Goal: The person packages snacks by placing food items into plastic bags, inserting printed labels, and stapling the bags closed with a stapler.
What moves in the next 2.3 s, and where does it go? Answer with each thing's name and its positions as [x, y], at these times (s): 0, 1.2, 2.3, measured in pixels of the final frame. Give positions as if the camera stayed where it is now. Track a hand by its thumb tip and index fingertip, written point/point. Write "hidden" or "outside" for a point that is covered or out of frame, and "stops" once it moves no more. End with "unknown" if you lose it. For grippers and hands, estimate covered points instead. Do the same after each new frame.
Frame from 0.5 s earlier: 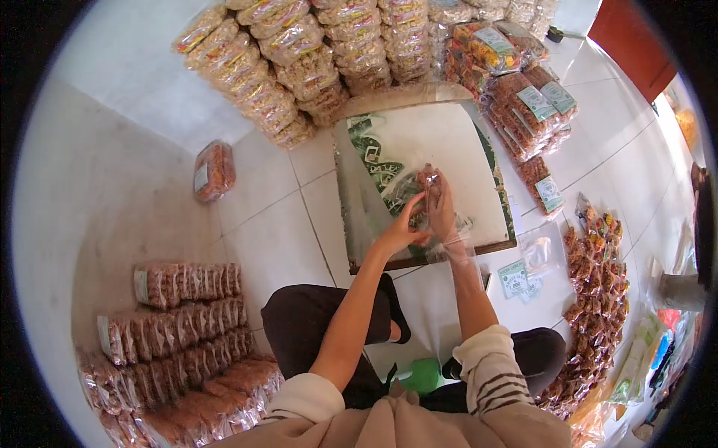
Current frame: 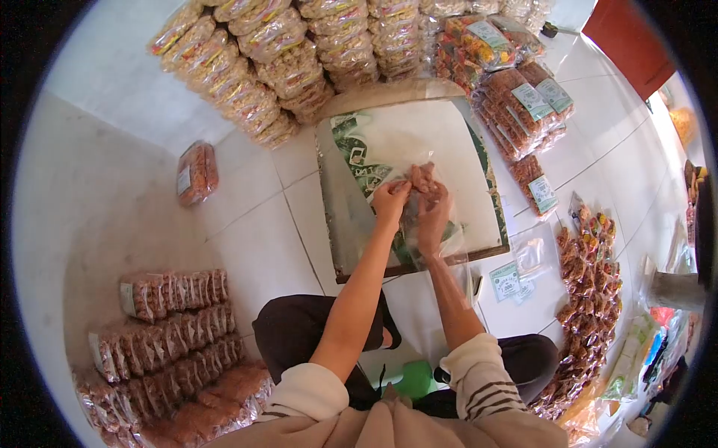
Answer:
clear plastic bag: [424, 207] [449, 191] [524, 261]
bunch of small brown snack packets: [421, 179] [441, 158] [441, 158]
left hand: [408, 183]/[401, 184] [508, 193]/[510, 179] [541, 370]/[541, 365]
right hand: [420, 196]/[433, 180] [576, 359]/[583, 346] [538, 380]/[551, 375]

